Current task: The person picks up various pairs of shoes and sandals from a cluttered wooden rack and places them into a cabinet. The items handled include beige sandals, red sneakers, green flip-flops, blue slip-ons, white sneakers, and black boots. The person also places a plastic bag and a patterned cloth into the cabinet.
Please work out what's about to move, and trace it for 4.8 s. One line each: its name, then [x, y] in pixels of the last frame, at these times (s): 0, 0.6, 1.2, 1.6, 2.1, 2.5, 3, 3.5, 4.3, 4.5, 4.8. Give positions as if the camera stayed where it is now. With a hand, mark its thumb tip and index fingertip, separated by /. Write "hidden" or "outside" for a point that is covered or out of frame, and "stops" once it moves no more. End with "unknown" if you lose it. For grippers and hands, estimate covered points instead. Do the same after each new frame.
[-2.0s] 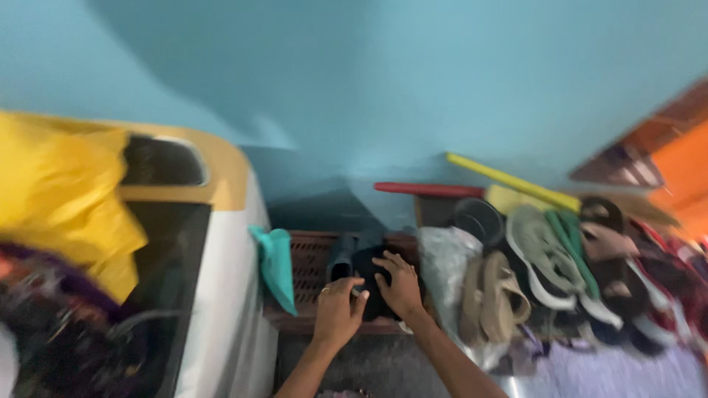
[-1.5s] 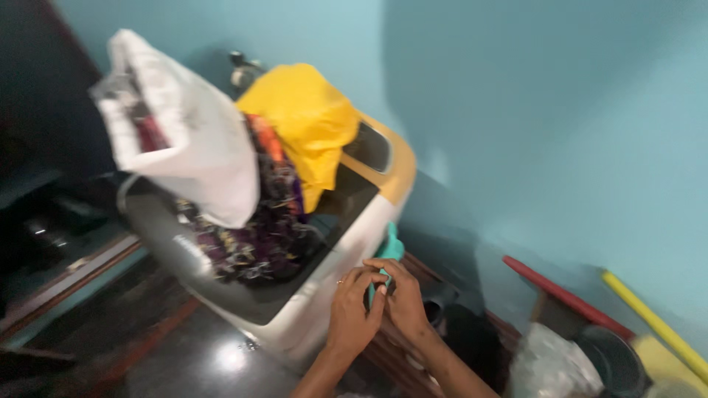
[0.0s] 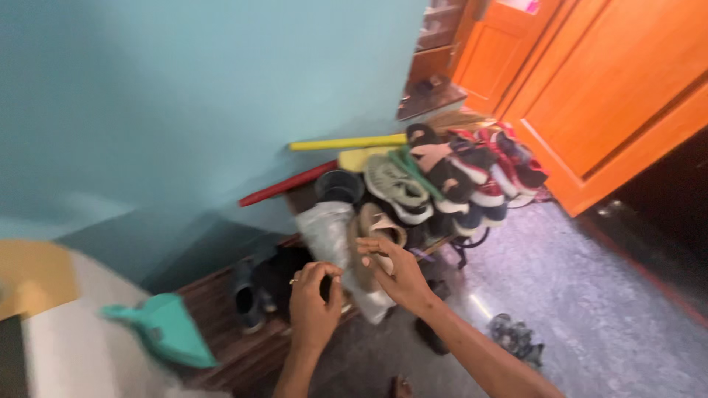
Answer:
black sandals with pink straps: [438, 166] [438, 166] [438, 166] [438, 166] [430, 161] [403, 192] [373, 226] [328, 259] [343, 265] [317, 263] [282, 250]
beige sandals with floral straps: [374, 238] [374, 238] [374, 238] [374, 238] [374, 238] [374, 238] [374, 238] [369, 241] [371, 238] [375, 239] [381, 188]
left hand: [337, 279]/[336, 275] [408, 211]/[404, 206] [378, 216]/[370, 211] [375, 235]/[351, 221] [402, 222]/[379, 202] [395, 191]/[409, 188] [345, 236]/[358, 223] [330, 254]/[326, 251] [341, 266]/[340, 263] [320, 269]/[308, 257] [285, 258]/[270, 251]
right hand: [365, 260]/[359, 239] [443, 177]/[452, 155] [424, 181]/[440, 161] [442, 165]/[451, 153] [432, 168]/[438, 169] [417, 203]/[410, 201] [384, 255]/[377, 211] [374, 252]/[390, 241] [379, 249]/[366, 262] [387, 249]/[376, 255] [397, 237]/[370, 226]

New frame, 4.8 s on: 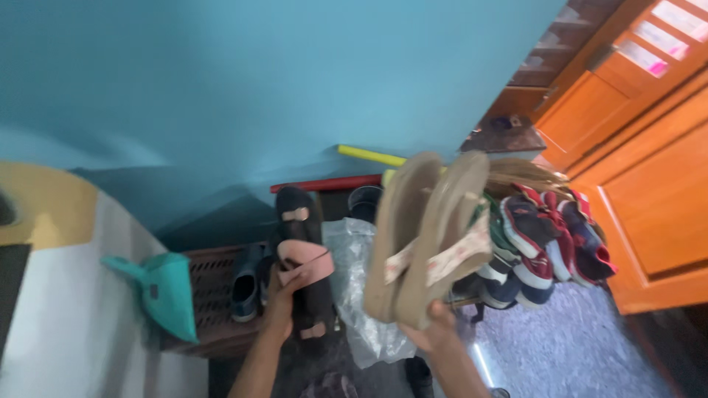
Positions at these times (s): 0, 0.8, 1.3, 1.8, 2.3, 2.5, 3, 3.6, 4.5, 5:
black sandals with pink straps: [305, 265] outside outside hidden hidden hidden hidden hidden hidden hidden
beige sandals with floral straps: [429, 241] outside outside hidden hidden hidden hidden hidden hidden hidden
left hand: [305, 276]/[294, 260] outside outside unknown
right hand: [428, 302]/[404, 276] outside/[202, 381] outside unknown

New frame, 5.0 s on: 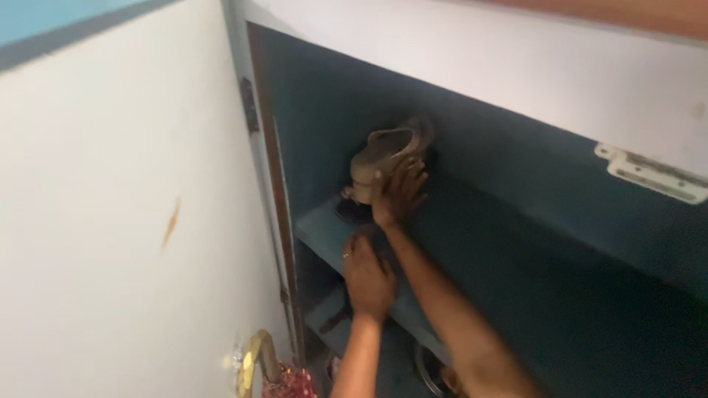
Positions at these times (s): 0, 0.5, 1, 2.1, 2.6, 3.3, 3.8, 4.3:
right hand: [376, 172]/[410, 158] [371, 185]/[423, 170] [371, 232]/[382, 217] unknown

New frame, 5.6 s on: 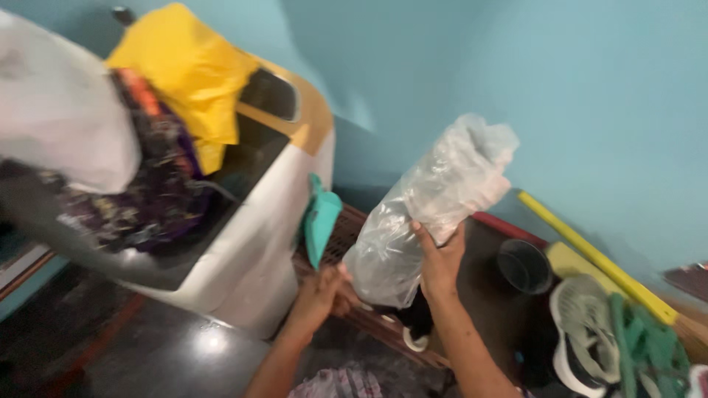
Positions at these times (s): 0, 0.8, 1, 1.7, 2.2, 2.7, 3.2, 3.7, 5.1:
translucent plastic bag bundle: [429, 210] outside outside outside outside outside hidden hidden hidden
left hand: [342, 267]/[342, 279] outside outside outside outside outside outside outside outside
right hand: [411, 226]/[437, 207] outside outside outside outside outside unknown

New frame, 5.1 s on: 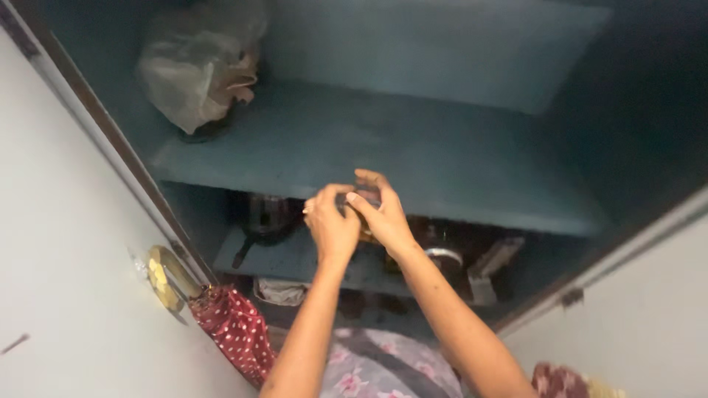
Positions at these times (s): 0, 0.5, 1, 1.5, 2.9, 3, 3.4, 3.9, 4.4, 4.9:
left hand: [349, 203]/[349, 191] [489, 330]/[497, 320] outside unknown
right hand: [351, 198]/[357, 174] [478, 320]/[479, 298] outside unknown

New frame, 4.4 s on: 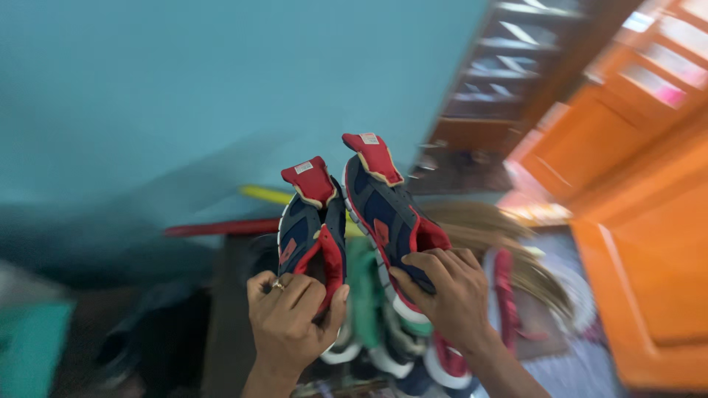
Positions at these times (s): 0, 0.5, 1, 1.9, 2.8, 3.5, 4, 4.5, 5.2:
navy sneaker with red tongue: [312, 238] outside hidden hidden hidden hidden hidden hidden hidden
navy sneaker with red tongue: [389, 221] outside hidden hidden hidden hidden hidden hidden hidden
left hand: [344, 286]/[318, 305] outside unknown
right hand: [391, 276]/[409, 263] outside unknown

